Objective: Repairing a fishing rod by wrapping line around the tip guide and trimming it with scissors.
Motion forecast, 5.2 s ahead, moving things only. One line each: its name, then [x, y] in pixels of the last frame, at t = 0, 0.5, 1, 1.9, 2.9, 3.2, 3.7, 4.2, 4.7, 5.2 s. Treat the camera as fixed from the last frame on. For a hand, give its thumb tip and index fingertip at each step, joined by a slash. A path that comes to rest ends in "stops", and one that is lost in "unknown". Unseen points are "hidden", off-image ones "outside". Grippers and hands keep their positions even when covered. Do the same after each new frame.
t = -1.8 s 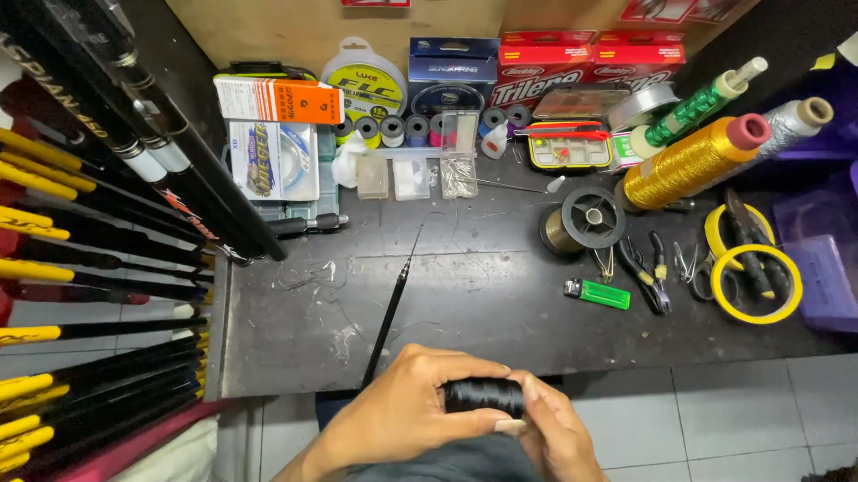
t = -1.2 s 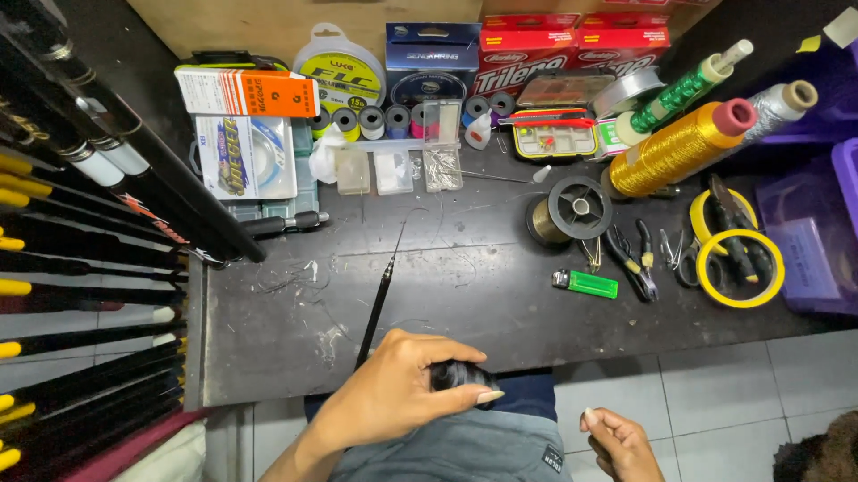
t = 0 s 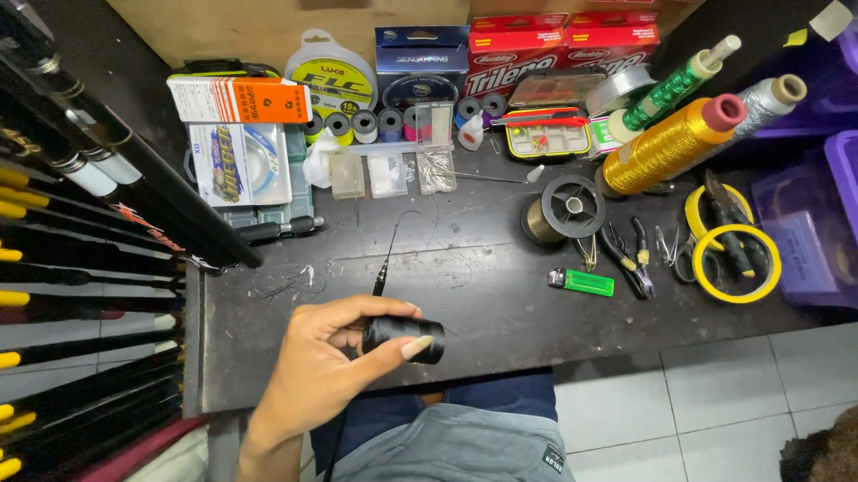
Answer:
black thread spool: [404, 339] [324, 323] [359, 314] [453, 381] [479, 356] [451, 343] [432, 314] [434, 312] [437, 311] [443, 305]
black-handled scissors: [693, 257] [693, 257] [693, 257] [693, 257] [693, 257] [693, 257] [686, 257] [700, 287] [734, 297] [711, 322]
yellow tape ring: [736, 264] [736, 264] [736, 264] [736, 262] [733, 232] stops
left hand: [417, 343]/[418, 318] [323, 317]/[322, 286] [362, 319]/[354, 285] [456, 386]/[459, 358] [485, 370]/[481, 336] [450, 353]/[448, 323] [433, 324]/[428, 287] [439, 325]/[434, 289] [442, 320]/[440, 284] [445, 312]/[445, 279]

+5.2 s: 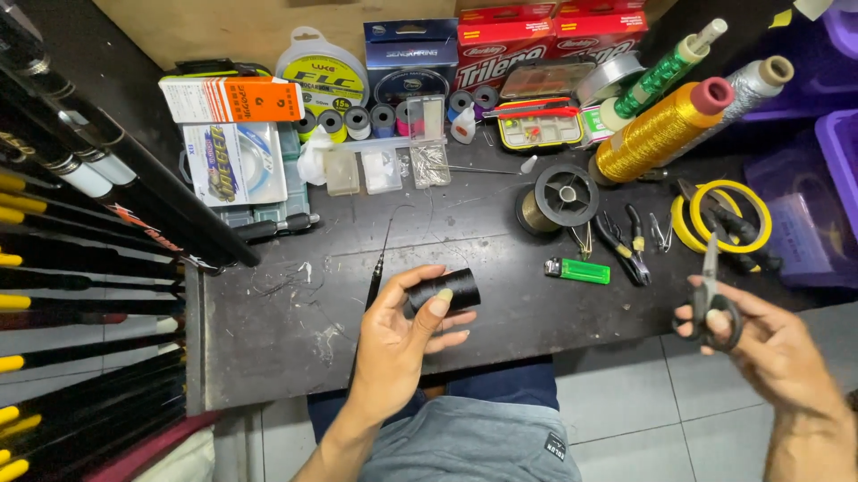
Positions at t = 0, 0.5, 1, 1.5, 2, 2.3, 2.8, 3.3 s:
black thread spool: [442, 293] [449, 278] [450, 281] [447, 277] [444, 281] [450, 285] [484, 304] [508, 295]
black-handled scissors: [708, 303] [520, 394] [489, 380] [518, 381] [650, 259] [667, 240] [654, 232] [654, 232]
left hand: [445, 300]/[444, 269] [449, 288]/[449, 256] [449, 290]/[445, 262] [445, 287]/[444, 259] [440, 290]/[440, 261] [447, 291]/[447, 265] [480, 301]/[472, 266] [483, 301]/[477, 273]
right hand: [712, 324]/[693, 281] [558, 399]/[488, 393] [521, 377]/[463, 383] [564, 380]/[482, 389] [638, 283]/[657, 248] [674, 250]/[689, 240] [531, 323]/[537, 262] [497, 315]/[494, 273]

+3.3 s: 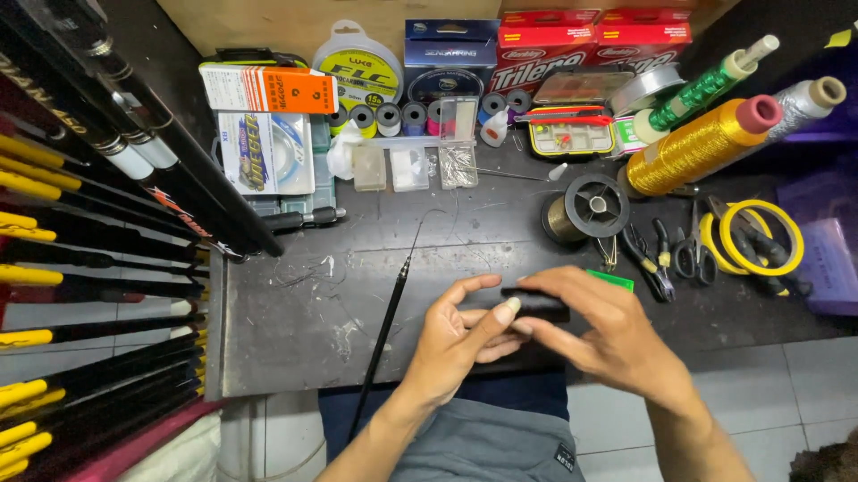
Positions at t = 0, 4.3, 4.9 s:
black thread spool: [536, 305] [568, 127] [568, 127]
left hand: [511, 310]/[503, 280] [427, 289]/[463, 275] [420, 287]/[451, 263]
right hand: [525, 325]/[525, 283] [479, 463]/[486, 416] [467, 331]/[462, 331]

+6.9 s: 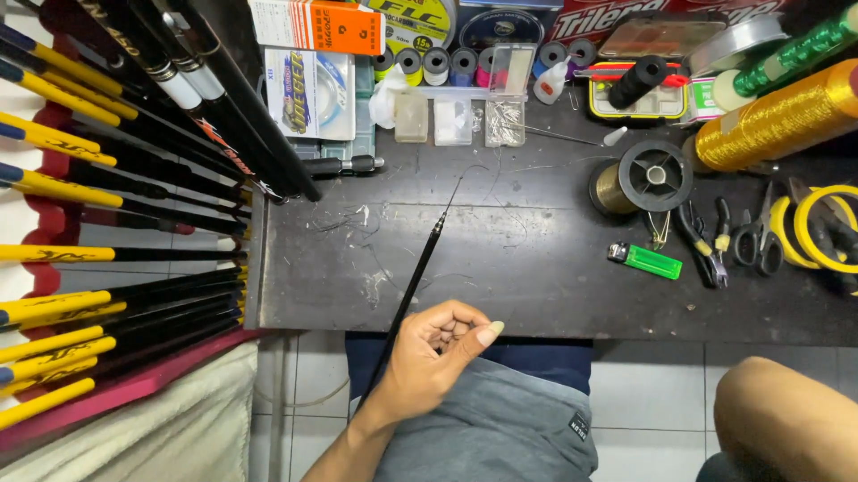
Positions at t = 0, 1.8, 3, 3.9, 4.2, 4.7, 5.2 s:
length of black thread: [507, 329] [517, 319] [539, 296] [542, 305] [528, 308] [538, 317] [536, 357]
left hand: [496, 331]/[490, 342] [508, 323]/[500, 335] [524, 302]/[527, 308] [515, 308]/[518, 307] [511, 313]/[516, 308] [521, 325]/[522, 322] [473, 354]/[474, 360]
right hand: [792, 397]/[797, 331] [808, 449]/[846, 391] [544, 301]/[546, 297] [585, 316]/[565, 306] [558, 328]/[537, 317] [554, 314]/[548, 319] [686, 338]/[663, 342]

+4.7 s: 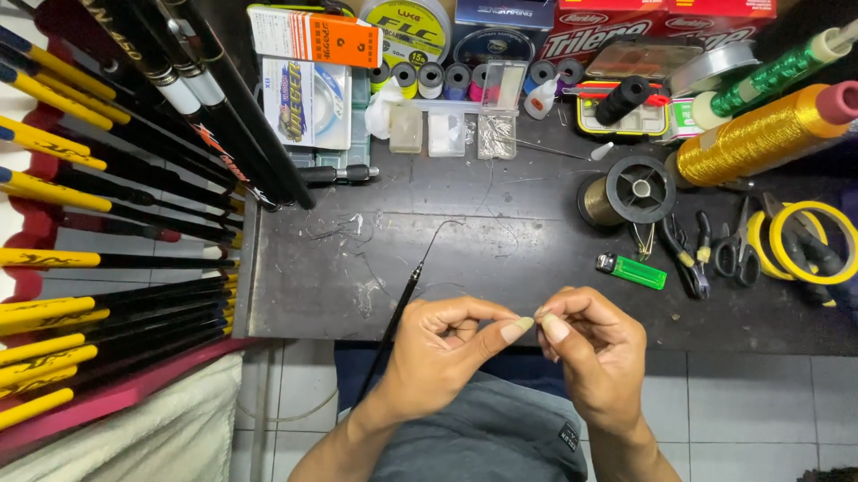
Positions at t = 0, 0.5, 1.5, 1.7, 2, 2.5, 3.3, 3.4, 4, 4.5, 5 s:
length of black thread: [535, 319] [534, 358] [396, 332] [375, 334] [362, 308] [439, 304] [495, 315] [487, 311] [424, 274] [461, 282] [536, 310]
left hand: [519, 326]/[519, 324] [471, 355]/[472, 362] [361, 336]/[361, 347] [348, 332]/[351, 341] [336, 311]/[339, 322] [402, 313]/[400, 323] [437, 308]/[443, 319] [427, 304]/[431, 315] [382, 273]/[387, 283] [421, 282]/[427, 287] [513, 312]/[521, 314]
right hand: [550, 317]/[544, 322] [678, 338]/[656, 342] [677, 397]/[719, 424] unknown

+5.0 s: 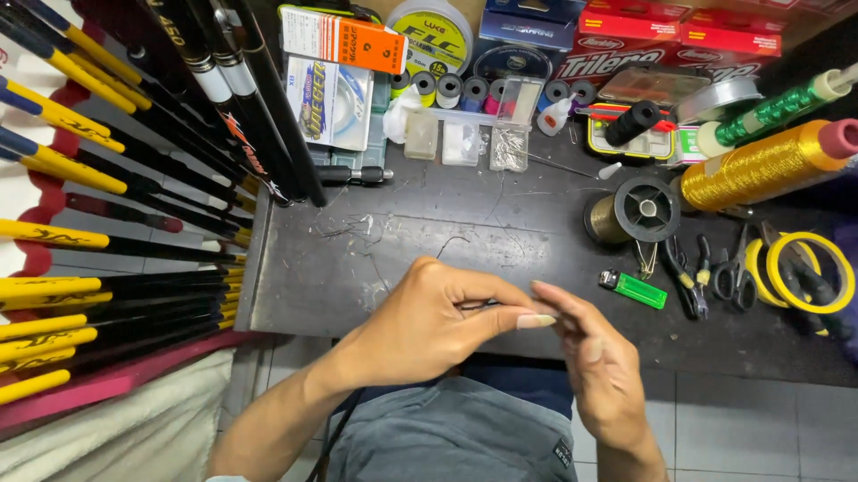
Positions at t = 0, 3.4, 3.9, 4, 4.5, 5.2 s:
length of black thread: [552, 317] [653, 409] [434, 395] [439, 396] [580, 426] [551, 391]
left hand: [534, 317]/[539, 320] [622, 459]/[648, 413] [405, 410]/[408, 443] [386, 403]/[387, 441] [463, 443]/[451, 383] [560, 409]/[561, 392]
right hand: [589, 340]/[547, 296] [740, 434]/[711, 407] unknown

